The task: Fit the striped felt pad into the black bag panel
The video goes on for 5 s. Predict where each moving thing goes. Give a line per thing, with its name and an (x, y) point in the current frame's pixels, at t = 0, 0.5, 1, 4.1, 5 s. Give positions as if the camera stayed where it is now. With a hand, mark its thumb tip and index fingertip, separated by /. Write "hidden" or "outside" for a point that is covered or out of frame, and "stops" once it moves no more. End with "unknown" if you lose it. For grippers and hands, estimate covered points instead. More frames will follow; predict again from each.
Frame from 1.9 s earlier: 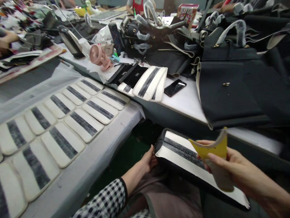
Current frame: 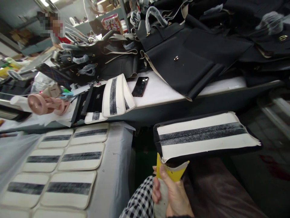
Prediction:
yellow scraper tool with taped handle: hidden (169, 175) (173, 173) (179, 93) (165, 91)
black bag with white striped base: hidden hidden (207, 133) (208, 142) (201, 138)

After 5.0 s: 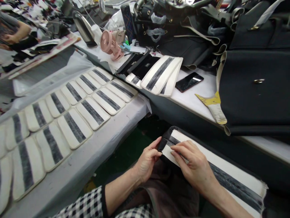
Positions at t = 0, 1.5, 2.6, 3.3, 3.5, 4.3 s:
black bag with white striped base: (212, 170) (206, 163) (204, 170) (204, 160) (208, 159) (213, 171)
left hand: (162, 155)/(163, 138) (157, 152)/(162, 139) (158, 153)/(161, 139) (159, 152)/(162, 139) (160, 153)/(162, 140) (162, 154)/(170, 140)
right hand: (175, 152)/(171, 151) (165, 151)/(162, 154) (162, 151)/(163, 155) (163, 149)/(162, 154) (163, 152)/(162, 155) (187, 153)/(183, 151)

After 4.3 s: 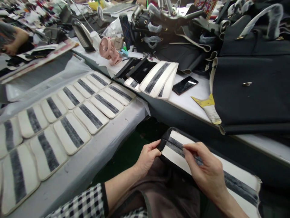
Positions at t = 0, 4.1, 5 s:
black bag with white striped base: (209, 168) (204, 172) hidden
black base panel with metal feet: hidden outside (212, 169)
left hand: (161, 155)/(168, 141) (189, 138)/(182, 127) (178, 132)/(173, 127)

